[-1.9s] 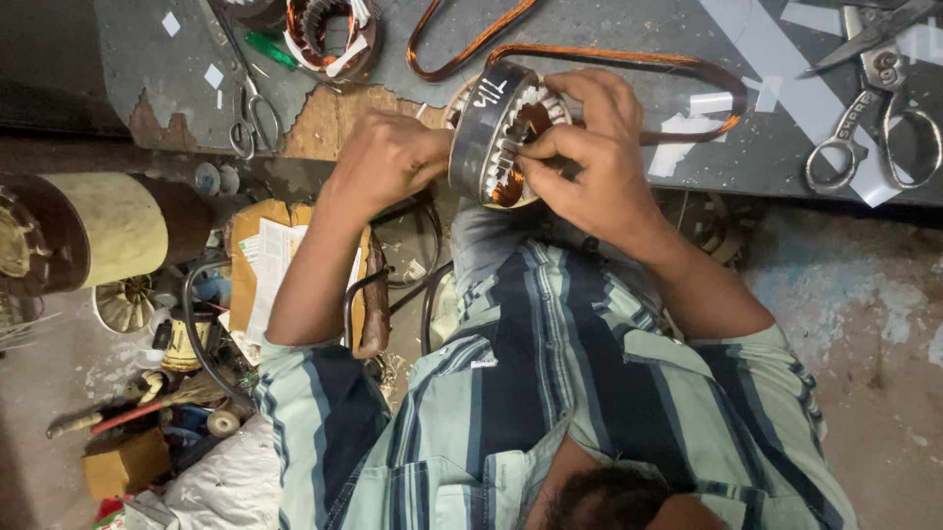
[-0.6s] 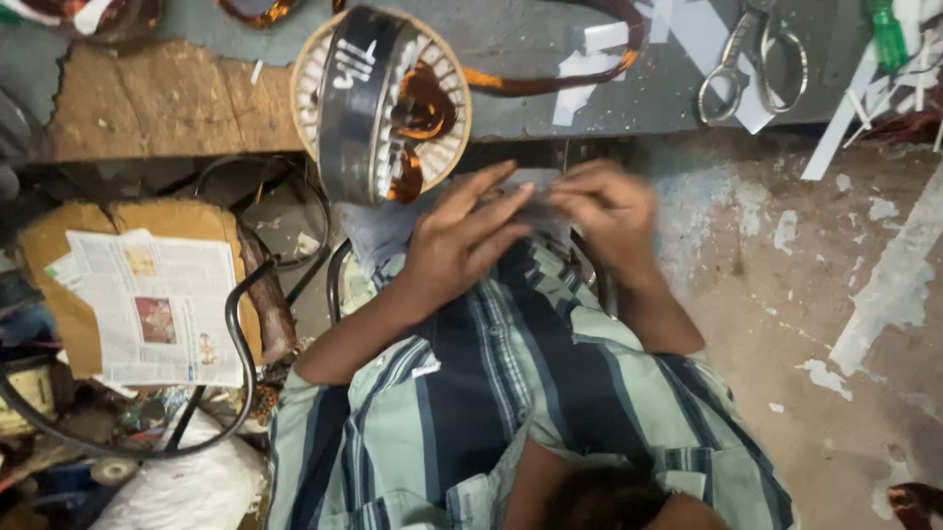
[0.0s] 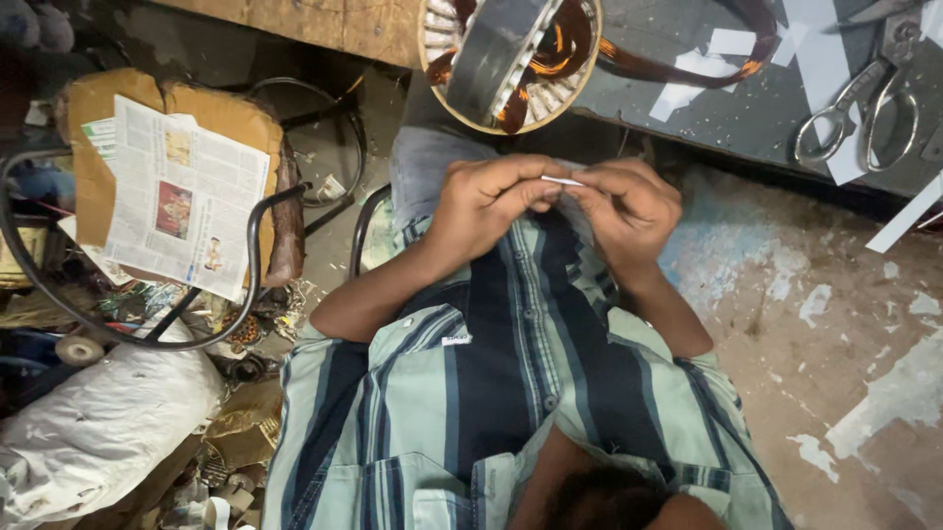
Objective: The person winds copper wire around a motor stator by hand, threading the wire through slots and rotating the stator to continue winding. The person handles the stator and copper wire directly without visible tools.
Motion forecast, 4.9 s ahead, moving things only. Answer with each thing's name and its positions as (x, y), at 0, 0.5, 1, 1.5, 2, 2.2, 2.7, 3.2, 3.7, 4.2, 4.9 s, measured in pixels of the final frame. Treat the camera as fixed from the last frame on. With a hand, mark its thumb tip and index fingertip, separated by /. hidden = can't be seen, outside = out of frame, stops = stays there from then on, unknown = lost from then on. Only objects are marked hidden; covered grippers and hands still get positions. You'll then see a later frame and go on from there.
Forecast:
motor stator with dark band and white marking: (501, 52) (528, 54) (535, 59) (531, 56) (536, 52) (535, 61) (535, 56) (537, 44) (533, 56) (532, 56) (549, 71)
small white insulation paper strip: (561, 181) (552, 91) (546, 100) (547, 97) (544, 95) (552, 105) hidden hidden hidden hidden hidden
left hand: (550, 186)/(561, 168) (411, 69)/(457, 30) (462, 78)/(478, 56) (469, 62)/(472, 41) (475, 73)/(481, 54) (458, 64)/(479, 44) (458, 70)/(485, 51) (504, 137)/outside (483, 68)/(498, 37) (479, 45)/(508, 21) (492, 58)/(507, 19)
right hand: (569, 182)/(583, 173) (581, 113)/(587, 104) (560, 111)/(570, 100) (564, 112)/(571, 100) (553, 107)/(564, 93) (556, 112)/(565, 86) (562, 125)/(553, 101) (578, 58)/(599, 36) (581, 79)/(571, 48) (591, 81)/(580, 68) (591, 81)/(595, 55)

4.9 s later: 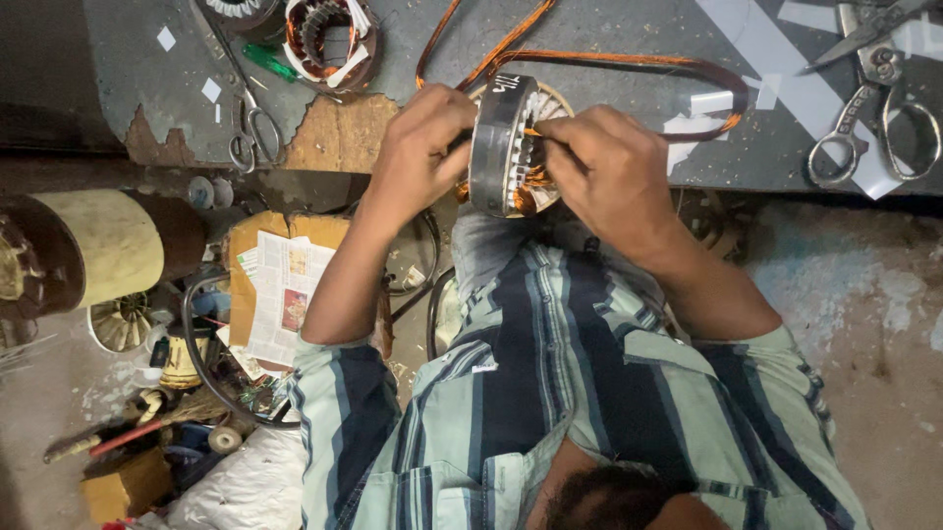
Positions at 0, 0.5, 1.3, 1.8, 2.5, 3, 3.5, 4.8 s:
small white insulation paper strip: hidden hidden hidden hidden hidden (589, 227) (578, 228) (540, 137)
left hand: (476, 142)/(478, 113) (473, 149)/(476, 121) (485, 135)/(480, 119) (470, 134)/(463, 113) (380, 252)/(385, 248) (571, 235)/(577, 213) (571, 233)/(578, 217) (487, 131)/(484, 115)
right hand: (550, 144)/(547, 124) (541, 140)/(549, 126) (543, 141)/(551, 130) (538, 141)/(552, 133) (618, 208)/(633, 181) (600, 234)/(602, 224) (592, 237)/(598, 227) (551, 135)/(570, 129)

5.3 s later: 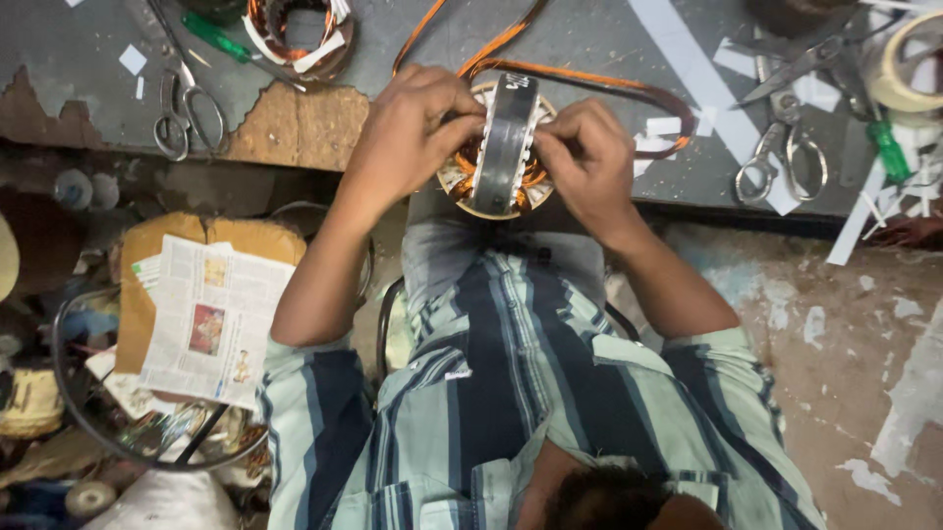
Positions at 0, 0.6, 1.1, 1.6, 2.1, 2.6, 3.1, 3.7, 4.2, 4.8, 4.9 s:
motor stator with dark band and white marking: (504, 144) (528, 145) (520, 161) (517, 165) (541, 153) (543, 157) (539, 159) (504, 161) (517, 157) (479, 163) (478, 169)
left hand: (475, 127)/(468, 111) (507, 177)/(489, 152) (472, 217)/(456, 175) (460, 219)/(459, 203) (503, 239)/(469, 193) (506, 243)/(459, 206) (500, 205)/(473, 155) (490, 195)/(464, 135) (498, 220)/(482, 200) (491, 252)/(469, 178) (513, 241)/(488, 183)
right hand: (536, 138)/(550, 136) (527, 196)/(536, 139) (551, 226)/(556, 196) (546, 215)/(560, 203) (503, 247)/(549, 194) (506, 251)/(555, 212) (578, 205)/(604, 164) (582, 225)/(598, 151) (549, 218)/(566, 216) (519, 241)/(555, 178) (514, 218)/(532, 179)

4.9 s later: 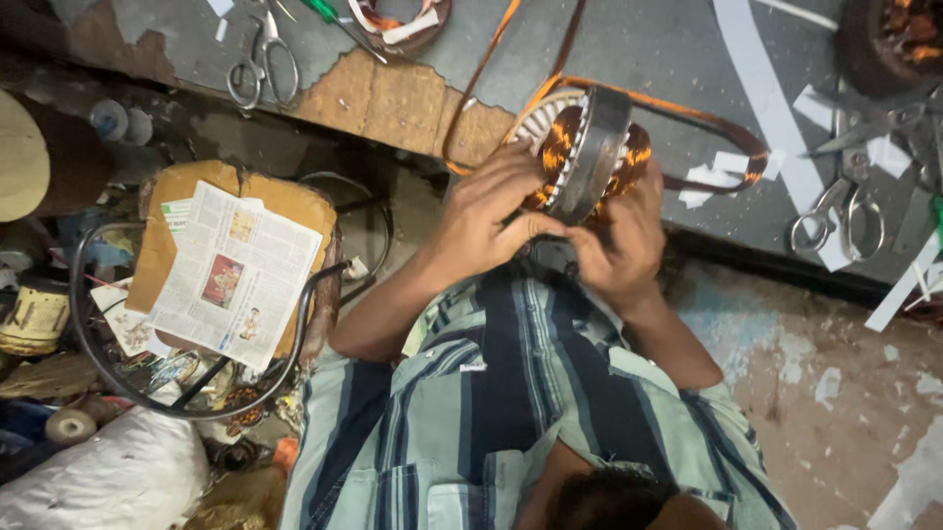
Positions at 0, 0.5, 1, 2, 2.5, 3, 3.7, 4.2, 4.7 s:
motor stator with dark band and white marking: (592, 155) (572, 171) stops
long copper wire coil: (516, 77) (522, 66) (539, 61) (486, 48) (524, 23) (493, 1) (564, 68) (439, 153) (351, 82)
long copper wire coil: (663, 135) (663, 135) (681, 136) (640, 88) stops
left hand: (558, 244)/(544, 185) (493, 80)/(476, 72) (514, 89)/(491, 68) (473, 91)/(461, 24) (367, 124)/(369, 53) (480, 81)/outside (498, 116)/(513, 81) (460, 146)/(537, 29) (473, 108)/(473, 47)
right hand: (560, 223)/(586, 190) (596, 256)/(614, 186) (690, 147)/(723, 120) (593, 100)/(630, 39) outside (516, 2)/outside (612, 145)/(591, 111) (488, 134)/(452, 127) (832, 116)/(804, 108)

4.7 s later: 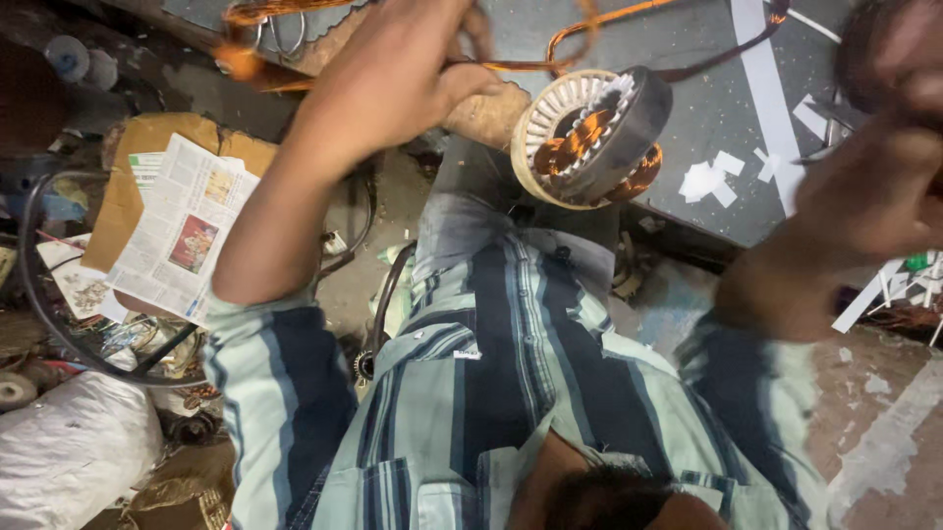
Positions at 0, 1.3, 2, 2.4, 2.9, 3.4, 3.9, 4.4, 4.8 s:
motor stator with dark band and white marking: (607, 137) (609, 135) (659, 131) (647, 131) (649, 133) (742, 136) (699, 138) (681, 140) (684, 142)
long copper wire coil: (346, 52) (607, 168) (609, 162) (598, 170) (609, 168) (648, 174) (633, 175) (627, 185) (628, 186)
left hand: (482, 86)/(486, 16) (467, 165)/(497, 135) (477, 147)/(508, 111) (483, 149)/(509, 116) (477, 180)/(447, 69) (464, 103)/(505, 18) (504, 115)/(512, 82) (497, 113)/(497, 85) (488, 113)/(491, 87)
right hand: (882, 106)/(852, 96) (664, 277)/(676, 261) (574, 186)/(579, 167) (561, 179)/(567, 172) (571, 189)/(565, 169) (598, 207)/(606, 181) (608, 168)/(608, 137) (611, 156)/(612, 140) (615, 146)/(622, 141)

